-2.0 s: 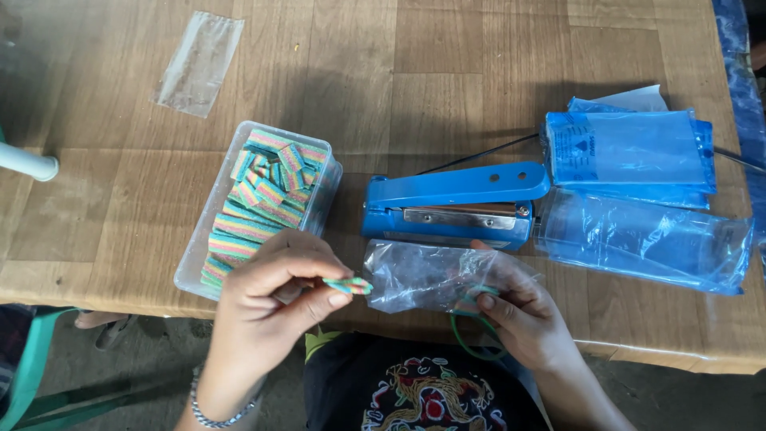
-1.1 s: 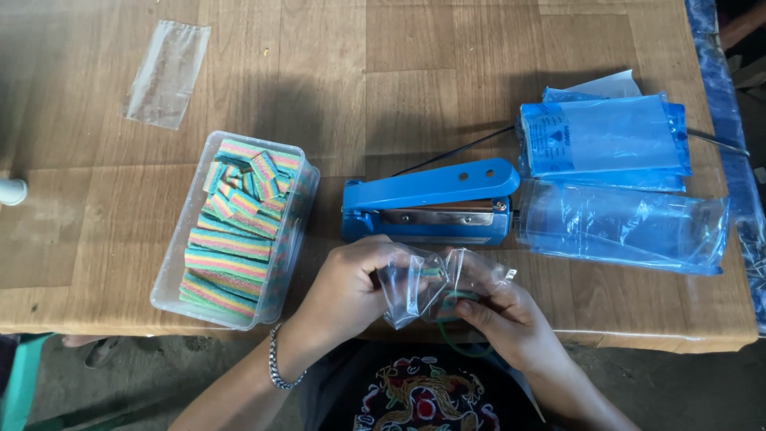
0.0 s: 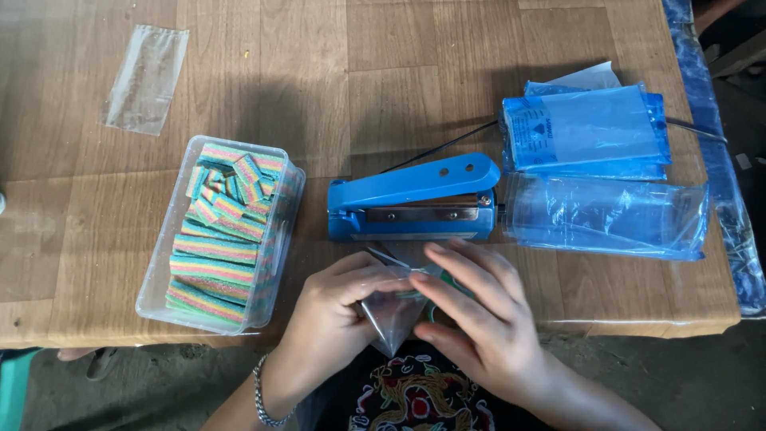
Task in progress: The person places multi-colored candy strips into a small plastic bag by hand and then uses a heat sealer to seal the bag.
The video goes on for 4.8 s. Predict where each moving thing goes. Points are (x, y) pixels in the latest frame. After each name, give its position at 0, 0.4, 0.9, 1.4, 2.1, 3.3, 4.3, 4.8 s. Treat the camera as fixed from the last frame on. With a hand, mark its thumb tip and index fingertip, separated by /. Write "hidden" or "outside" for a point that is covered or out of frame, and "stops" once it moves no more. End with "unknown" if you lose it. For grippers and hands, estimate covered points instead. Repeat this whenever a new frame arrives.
small clear plastic bag with candy: (397, 309) (374, 319) (364, 315) (353, 310) (362, 294) (374, 277) (376, 283) (378, 276)
rainbow candy strip piece: (413, 285) (403, 286) (391, 287) (378, 288) (384, 270) (393, 258) (401, 261) (389, 261)
left hand: (410, 306)/(414, 283) (377, 284)/(379, 241) (363, 282)/(369, 277) (387, 303)/(383, 286) (380, 279)/(372, 263) (391, 277)/(389, 244) (381, 284)/(391, 255) (369, 276)/(375, 244)
right hand: (418, 330)/(419, 275) (365, 306)/(361, 306) (333, 334)/(319, 311) (405, 297)/(393, 274) (399, 284)/(401, 253) (398, 280)/(418, 224) (401, 274)/(401, 226) (405, 263)/(411, 225)

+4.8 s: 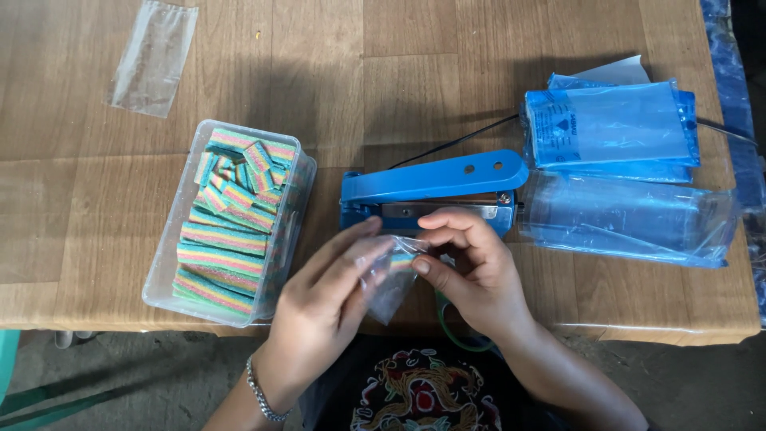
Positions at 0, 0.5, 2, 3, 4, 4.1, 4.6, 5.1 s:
small clear plastic bag with candy: (390, 275) (385, 278) (336, 317) (309, 314) (359, 299) (362, 300) (377, 301) (380, 285)
rainbow candy strip piece: (402, 260) (402, 266) (375, 294) (334, 291) (368, 285) (370, 283) (385, 298) (398, 271)
left hand: (381, 275)/(389, 242) (394, 279)/(387, 264) (376, 307)/(356, 268) (330, 298)/(319, 293) (364, 300)/(354, 290) (368, 301)/(357, 289) (387, 313)/(375, 298) (383, 284)/(383, 276)
right hand: (418, 262)/(425, 223) (415, 276)/(421, 234) (349, 321)/(330, 308) (364, 356)/(347, 319) (391, 298)/(388, 268) (394, 296)/(393, 272) (398, 295)/(401, 275) (411, 301)/(395, 251)

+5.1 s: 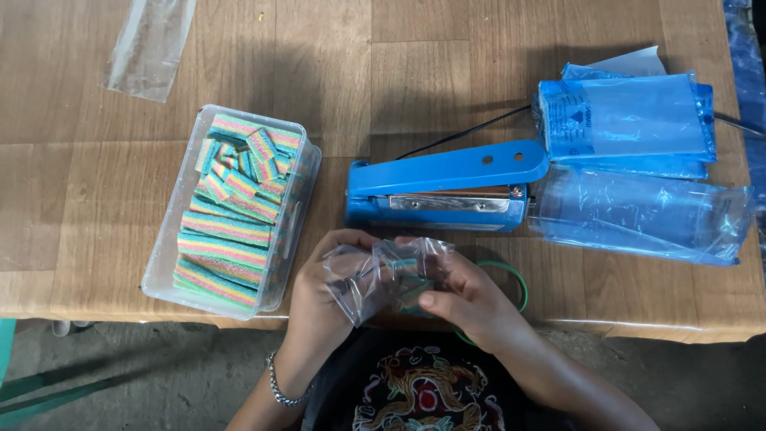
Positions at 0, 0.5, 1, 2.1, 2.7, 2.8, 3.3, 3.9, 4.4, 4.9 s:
rainbow candy strip piece: (405, 265) (421, 269) (425, 265) (429, 261) (427, 265) (428, 265) (427, 262) (422, 270) (430, 261) (430, 265)
left hand: (389, 277)/(389, 270) (405, 278)/(396, 273) (410, 280)/(399, 270) (399, 295)/(402, 268) (385, 284)/(404, 257) (391, 301)/(406, 269) (401, 297)/(409, 287) (412, 304)/(403, 286) (416, 298)/(400, 267) (417, 284)/(405, 274)
right hand: (418, 296)/(400, 244) (436, 279)/(410, 239) (434, 277)/(412, 235) (436, 265)/(417, 227) (437, 272)/(423, 225) (437, 273)/(423, 226) (435, 275)/(425, 226) (429, 280)/(420, 230) (439, 273)/(426, 224) (441, 298)/(421, 230)

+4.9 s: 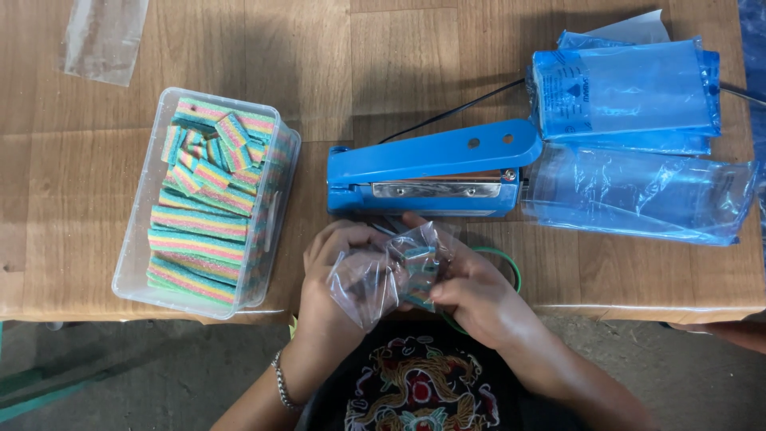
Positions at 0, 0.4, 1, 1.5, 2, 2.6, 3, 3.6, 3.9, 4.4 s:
small clear plastic bag with candy: (385, 273) (383, 277) (396, 270) (387, 279) (384, 290) (391, 291) (392, 289) (395, 292) (401, 295) (392, 297)
rainbow candy strip piece: (419, 255) (421, 263) (423, 262) (430, 259) (426, 270) (434, 267) (434, 263) (432, 261) (431, 260) (427, 267)
left hand: (405, 276)/(392, 265) (390, 273)/(393, 258) (407, 268)/(398, 261) (398, 272)/(397, 262) (392, 297)/(407, 279) (397, 298)/(421, 272) (393, 295)/(406, 288) (392, 307)/(412, 298) (408, 324)/(413, 294) (390, 324)/(409, 297)
right hand: (431, 290)/(410, 218) (426, 289)/(419, 217) (426, 289)/(416, 218) (448, 264)/(416, 220) (445, 254)/(406, 242) (438, 274)/(408, 232) (439, 266)/(412, 227) (439, 265)/(411, 227) (441, 270)/(412, 225) (431, 300)/(411, 224)

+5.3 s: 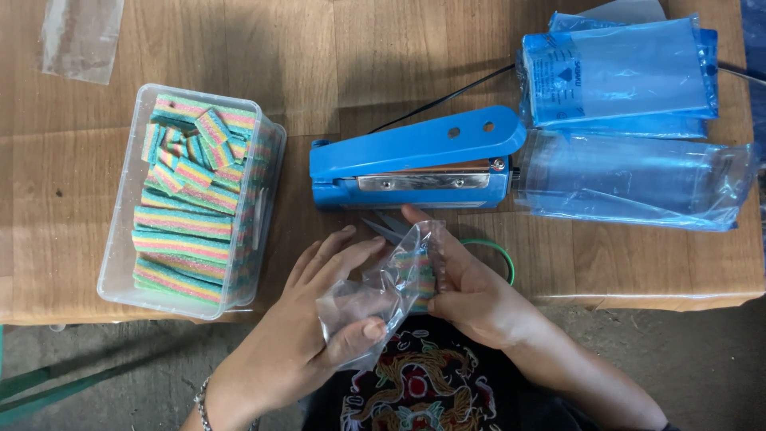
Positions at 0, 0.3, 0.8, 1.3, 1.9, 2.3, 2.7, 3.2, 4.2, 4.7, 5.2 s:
rainbow candy strip piece: (414, 261) (416, 262) (416, 266) (416, 260) (418, 258) (421, 258) (421, 259) (428, 256) stops
left hand: (379, 327)/(403, 310) (382, 339)/(406, 311) (393, 334)/(395, 243) (391, 340)/(408, 285) (404, 332)/(393, 232) (394, 325)/(413, 274) (406, 330)/(409, 294) (408, 317)/(418, 261) (323, 275)/(376, 258) (328, 276)/(375, 258) (321, 288)/(369, 263)
right hand: (424, 306)/(408, 211) (438, 304)/(413, 211) (431, 296)/(417, 211) (427, 299)/(414, 214) (425, 302)/(415, 213) (434, 284)/(417, 213) (435, 279)/(420, 212) (439, 279)/(422, 217) (439, 281)/(412, 239) stops

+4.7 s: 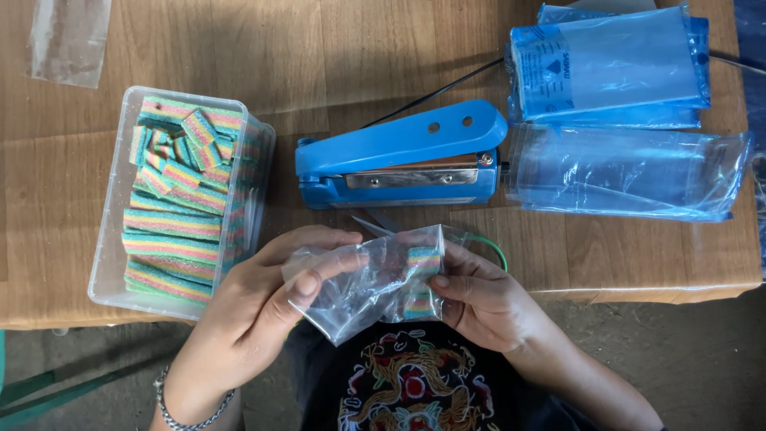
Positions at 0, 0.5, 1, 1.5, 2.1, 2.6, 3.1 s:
small clear plastic bag with candy: (371, 280) (371, 278) (371, 272) (391, 262) (406, 257) (407, 260) (401, 261)
rainbow candy strip piece: (423, 260) (423, 258) (425, 253) (431, 246) stops
left hand: (310, 276)/(361, 257) (303, 289)/(355, 263) (249, 289)/(314, 263) (94, 220)/(93, 213) (150, 199)/(118, 198) (172, 191)/(160, 168) (173, 192)/(169, 185)
right hand: (431, 280)/(404, 238) (433, 280)/(406, 237) (436, 278)/(409, 232) (440, 271)/(419, 230) (446, 263)/(431, 223) stops

